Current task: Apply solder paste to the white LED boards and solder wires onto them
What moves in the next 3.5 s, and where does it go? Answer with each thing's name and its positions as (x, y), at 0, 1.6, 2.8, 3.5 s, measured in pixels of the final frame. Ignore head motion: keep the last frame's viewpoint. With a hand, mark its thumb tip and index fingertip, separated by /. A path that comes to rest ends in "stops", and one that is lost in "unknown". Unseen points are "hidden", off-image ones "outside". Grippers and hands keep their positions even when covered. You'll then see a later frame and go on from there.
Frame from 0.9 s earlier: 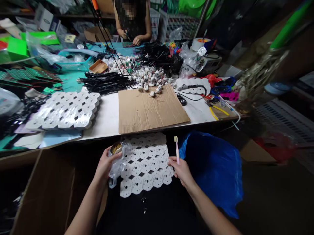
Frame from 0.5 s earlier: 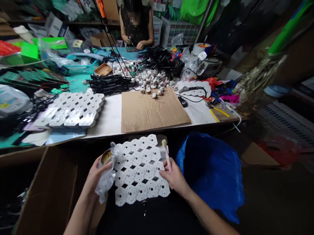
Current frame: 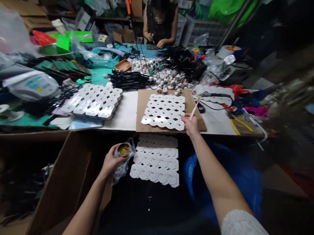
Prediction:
pink toothbrush: (195, 108) (158, 139) (171, 143) (177, 156)
solder paste tin in clear plastic wrap: (124, 153) (125, 149) (130, 148) (131, 148)
left hand: (127, 155)/(121, 144) (130, 150)/(123, 143) (134, 143)/(129, 143) (135, 143)/(129, 143)
right hand: (182, 112)/(187, 115) (158, 140)/(160, 142) (177, 144)/(177, 147) (185, 156)/(184, 160)

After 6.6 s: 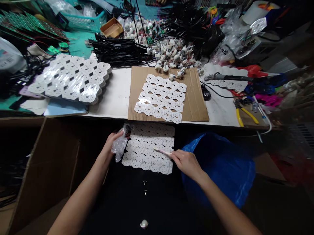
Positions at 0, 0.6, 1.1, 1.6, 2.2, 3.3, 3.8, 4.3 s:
pink toothbrush: (163, 152) (170, 155) (169, 169) (160, 170) (144, 159) (178, 147) (165, 142) (172, 138)
solder paste tin in clear plastic wrap: (121, 138) (121, 138) (121, 139) (121, 138) (122, 139) (116, 142) (103, 157) hidden
white LED board panel: (149, 149) (149, 149) (149, 149) (149, 149) (149, 149) (147, 154) (138, 161) (138, 151)
left hand: (125, 132)/(123, 132) (124, 132)/(122, 132) (124, 132)/(122, 132) (124, 132)/(122, 132) (125, 132)/(122, 132) (120, 137)/(120, 133) (107, 148)/(109, 144) unknown
right hand: (171, 154)/(171, 157) (180, 158)/(178, 160) (180, 169)/(177, 172) (167, 168)/(168, 172) (152, 161)/(153, 164) (171, 153)/(173, 153) (160, 150)/(163, 153) (160, 148)/(164, 144)

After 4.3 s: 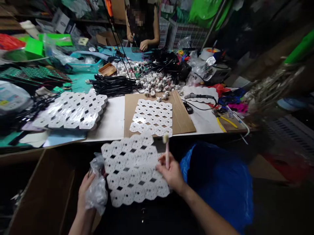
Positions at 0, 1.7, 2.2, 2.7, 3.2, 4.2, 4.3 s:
pink toothbrush: (167, 152) hidden (148, 145) (150, 147) (159, 147) (169, 155) (169, 156)
white LED board panel: (136, 170) (154, 121) stops

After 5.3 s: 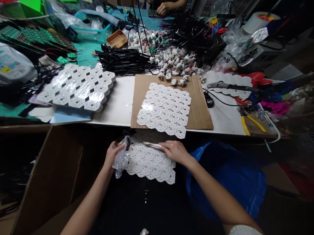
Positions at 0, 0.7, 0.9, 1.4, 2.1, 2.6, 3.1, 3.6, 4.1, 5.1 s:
pink toothbrush: (155, 146) (141, 143) (139, 151) (147, 156) (165, 156) (175, 157) (171, 178) (162, 174) (147, 167) (183, 154)
right hand: (161, 146)/(158, 143) (147, 144)/(145, 143) (146, 153)/(143, 150) (155, 158)/(151, 154) (172, 158)/(168, 155) (184, 161)/(179, 156) (184, 180)/(177, 177) (172, 175)/(167, 173) (157, 170)/(153, 166) (179, 159)/(179, 164)

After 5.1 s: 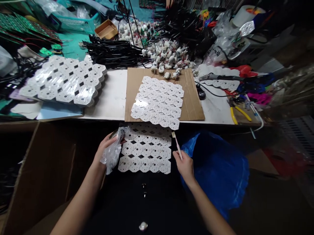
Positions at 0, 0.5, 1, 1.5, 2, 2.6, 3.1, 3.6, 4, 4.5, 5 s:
pink toothbrush: (177, 146) (166, 145) (140, 141) (186, 105) (130, 139) (145, 129) (153, 129) (160, 130) (164, 131) (175, 133) (173, 136)
solder paste tin in clear plastic wrap: (114, 145) (102, 160) (110, 149) (116, 140) (119, 139) (116, 140) (116, 139) (120, 140) stops
white LED board panel: (146, 152) (139, 161) (120, 161) (159, 104) stops
left hand: (119, 137)/(119, 132) (107, 151)/(106, 143) unknown
right hand: (174, 150)/(173, 155) (161, 153)/(163, 157) (143, 159)/(145, 154) (177, 112)/(181, 109) (137, 143)/(136, 138) (149, 131)/(149, 132) (154, 130)/(152, 127) (161, 131)/(159, 128) (168, 133)/(166, 130) (177, 133)/(175, 132) (181, 139)/(178, 138)

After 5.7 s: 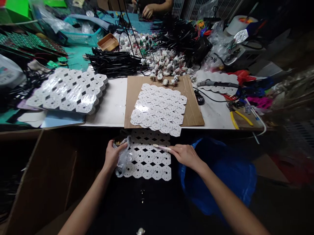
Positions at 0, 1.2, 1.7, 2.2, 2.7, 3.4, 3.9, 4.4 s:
pink toothbrush: (163, 148) (140, 141) (137, 158) (146, 160) (159, 157) (173, 165) (169, 171) (154, 169)
solder paste tin in clear plastic wrap: (121, 146) (114, 146) (116, 148) (121, 147) stops
left hand: (127, 143)/(120, 139) (120, 142)/(111, 138) (120, 142)/(116, 139) (124, 141)/(119, 136) (126, 141)/(121, 136) stops
right hand: (170, 149)/(168, 148) (145, 144)/(146, 143) (144, 159)/(144, 158) (155, 161)/(153, 160) (168, 159)/(165, 156) (183, 165)/(178, 164) (180, 172)/(174, 171) (166, 170)/(163, 169)

